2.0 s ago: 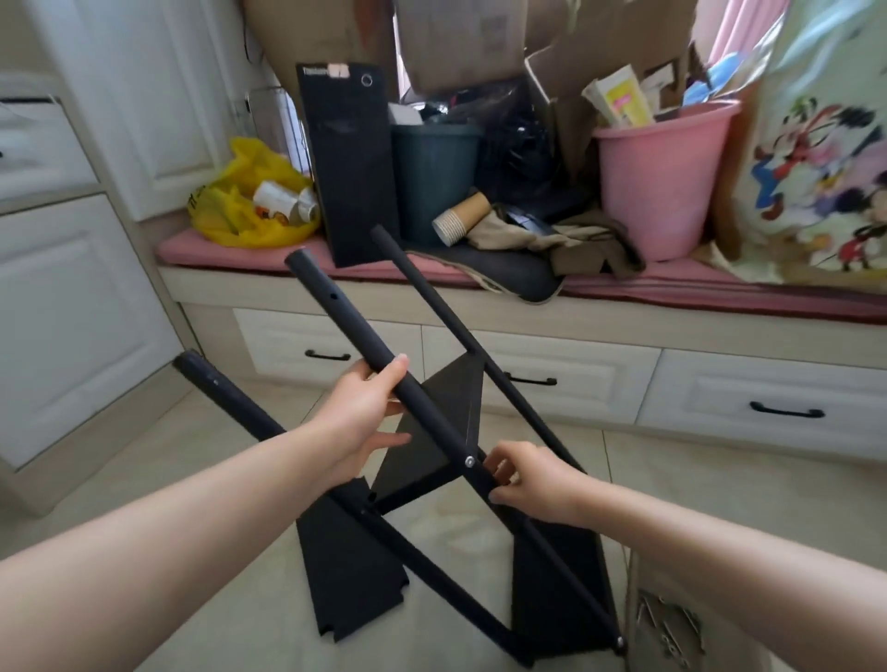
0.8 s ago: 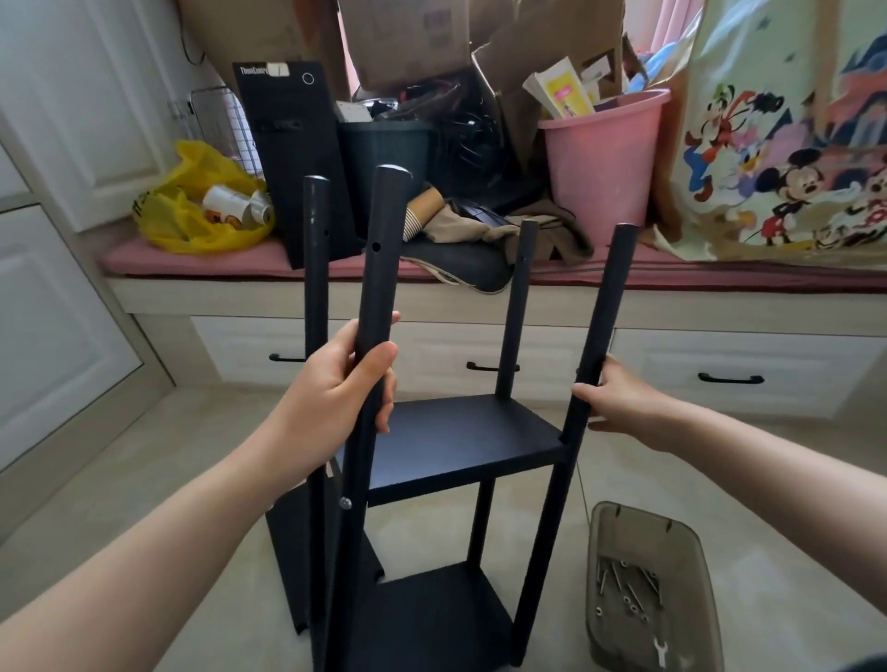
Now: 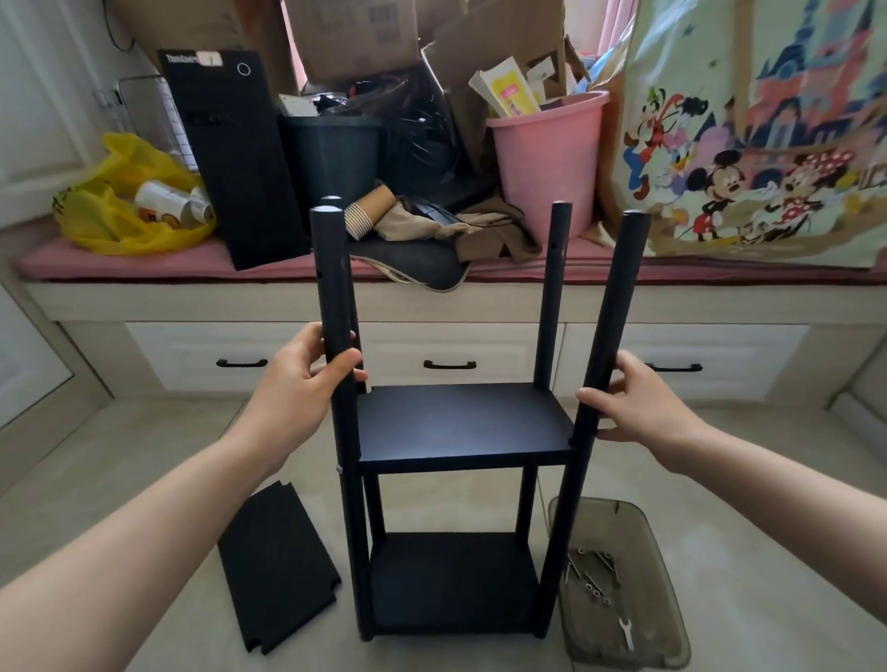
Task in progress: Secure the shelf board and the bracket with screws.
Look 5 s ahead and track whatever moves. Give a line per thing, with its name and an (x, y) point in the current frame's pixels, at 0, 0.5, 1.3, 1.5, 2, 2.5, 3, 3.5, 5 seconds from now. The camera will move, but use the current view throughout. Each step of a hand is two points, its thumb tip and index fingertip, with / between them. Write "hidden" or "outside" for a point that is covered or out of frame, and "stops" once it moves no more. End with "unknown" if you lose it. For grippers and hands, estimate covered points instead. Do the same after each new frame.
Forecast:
black shelf rack: (460, 427) (446, 429) (438, 455) (444, 458) (441, 456) (445, 455) (442, 455) stops
left hand: (353, 345)/(356, 335) (322, 359)/(323, 348) (306, 396)/(284, 444) (331, 414)/(347, 502) (543, 500)/(536, 510) (549, 499)/(553, 485) (546, 501)/(555, 486) (544, 499)/(555, 485) (540, 504)/(536, 490)
right hand: (578, 390)/(585, 371) (556, 404)/(562, 386) (549, 454)/(547, 436) (558, 466)/(547, 445) (560, 450)/(552, 430) (556, 451)/(552, 433) (559, 452)/(554, 434) (556, 449)/(551, 431) outside

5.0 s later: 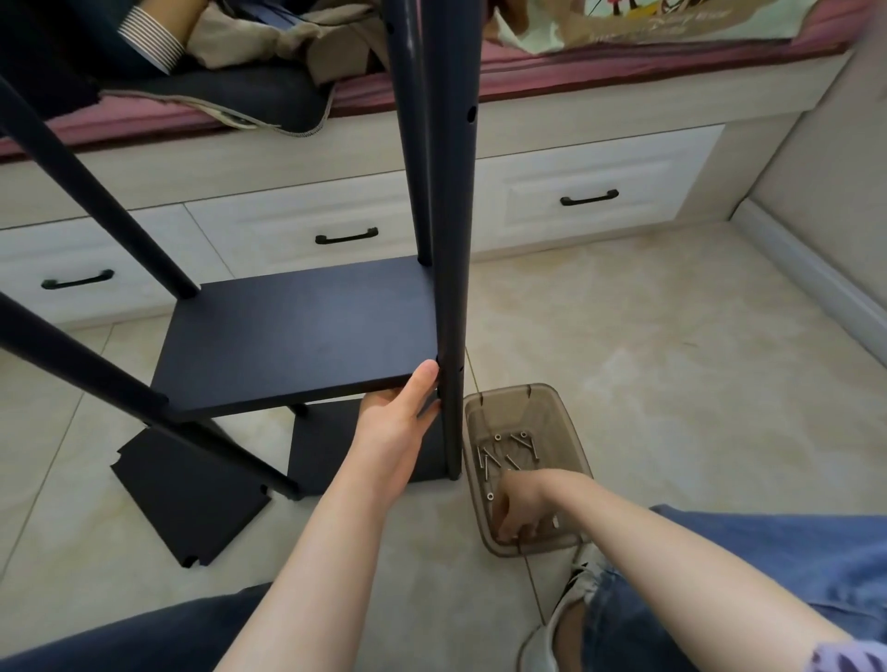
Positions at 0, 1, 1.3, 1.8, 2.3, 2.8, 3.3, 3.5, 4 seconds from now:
silver screw: hidden hidden hidden (495, 450) (489, 378) (479, 381) (464, 379) stops
left hand: (438, 366)/(437, 352) (436, 367)/(445, 366) (437, 364)/(449, 365) (434, 362)/(443, 363) (431, 363)/(443, 368) (429, 362)/(444, 370) (429, 365)/(446, 373) (425, 362)/(446, 368) (426, 360)/(442, 364)
right hand: (507, 537)/(505, 531) (481, 481)/(501, 452) (496, 487)/(495, 476) (492, 462)/(495, 459) (503, 390)/(502, 376) (496, 390)/(490, 382) (467, 386)/(466, 372) (472, 378)/(465, 368) (469, 378)/(462, 366)

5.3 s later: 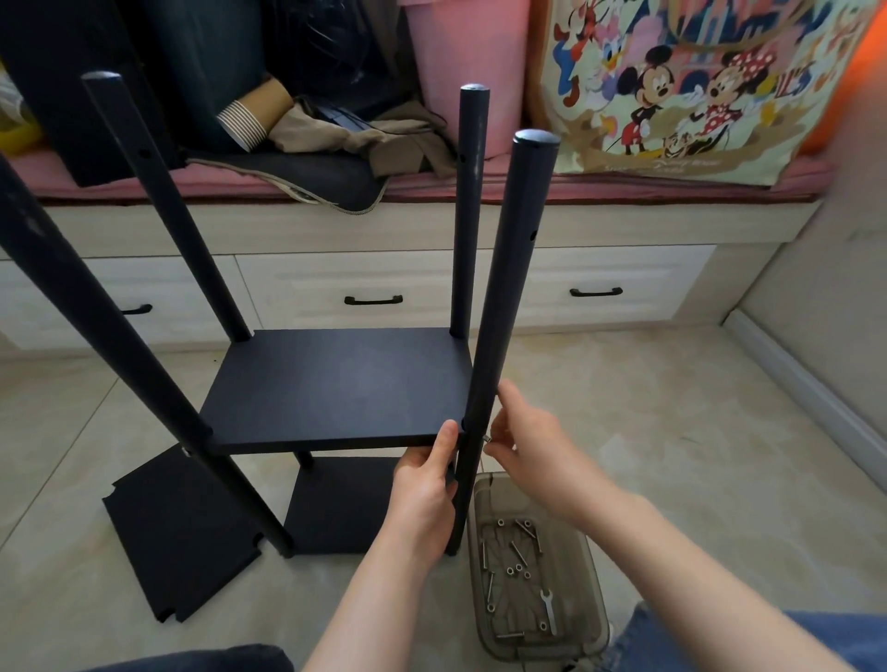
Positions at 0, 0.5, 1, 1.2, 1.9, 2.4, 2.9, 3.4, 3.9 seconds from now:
right hand: (484, 442)/(475, 389) (478, 440)/(466, 389) (479, 445)/(464, 388) (490, 444)/(473, 401) (489, 443)/(472, 404) (485, 443)/(471, 411) (480, 441)/(476, 411) (479, 432)/(485, 424) (490, 432)/(482, 414)

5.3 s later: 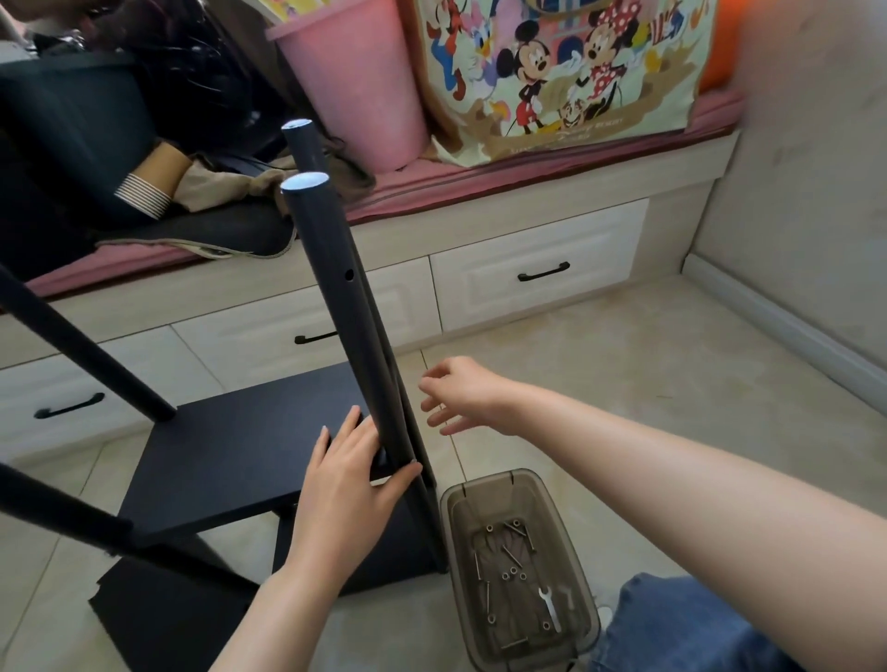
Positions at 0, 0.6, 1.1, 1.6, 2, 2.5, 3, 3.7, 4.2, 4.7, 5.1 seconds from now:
black shelf rack: (263, 454) (260, 446) (258, 447) (255, 446) (255, 449) (264, 451) (268, 450) (279, 441) (271, 446) (264, 445) (202, 444)
translucent plastic hardware box: (518, 571) (518, 571) (518, 571) (518, 571) (518, 571) (518, 571) (518, 571) (531, 530) (523, 502) stops
left hand: (416, 461)/(398, 405) (418, 466)/(402, 412) (415, 465)/(397, 411) (411, 460)/(384, 397) (409, 463)/(379, 418) (409, 461)/(380, 420) (408, 457)/(380, 427) (407, 455)/(382, 422) (413, 458)/(391, 413) (413, 458)/(390, 398) (345, 418)/(324, 366)
right hand: (421, 378)/(423, 380) (370, 298)/(380, 366) (359, 331)/(379, 376) (361, 329)/(378, 373) (402, 348)/(401, 380) (506, 520)/(510, 531) (511, 575)/(500, 563) (506, 505)/(503, 502) (463, 426)/(458, 434) (412, 438)/(400, 455) (365, 401)/(357, 415)

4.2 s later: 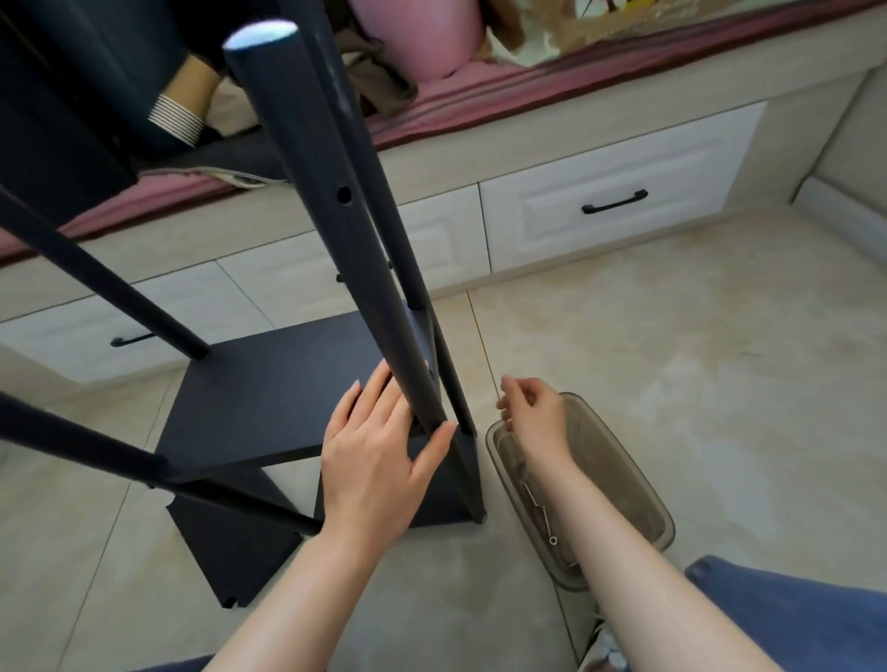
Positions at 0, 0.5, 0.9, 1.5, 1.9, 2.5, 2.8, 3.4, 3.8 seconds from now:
black shelf rack: (294, 392) (292, 389) (229, 385) (69, 410) (32, 448) (119, 495) (139, 503) (143, 509) (139, 523)
silver screw: hidden hidden hidden hidden hidden hidden (139, 506) (157, 543) (148, 575)
small metal nut: (504, 382) hidden hidden hidden (155, 377) (169, 417) (177, 436) (179, 470) (186, 494)
left hand: (447, 414)/(424, 362) (446, 414)/(423, 346) (371, 367)/(350, 308) (132, 381)/(127, 334) (41, 422)/(62, 365) (94, 490)/(127, 468) (119, 512)/(161, 510) (145, 539)/(137, 604) (138, 572)/(118, 523)
right hand: (507, 378)/(502, 385) (449, 389)/(436, 406) (398, 347)/(390, 362) (190, 344)/(196, 350) (150, 367)/(156, 378) (161, 413)/(171, 415) (175, 431)/(175, 435) (177, 468)/(180, 474) (184, 495)/(188, 500)

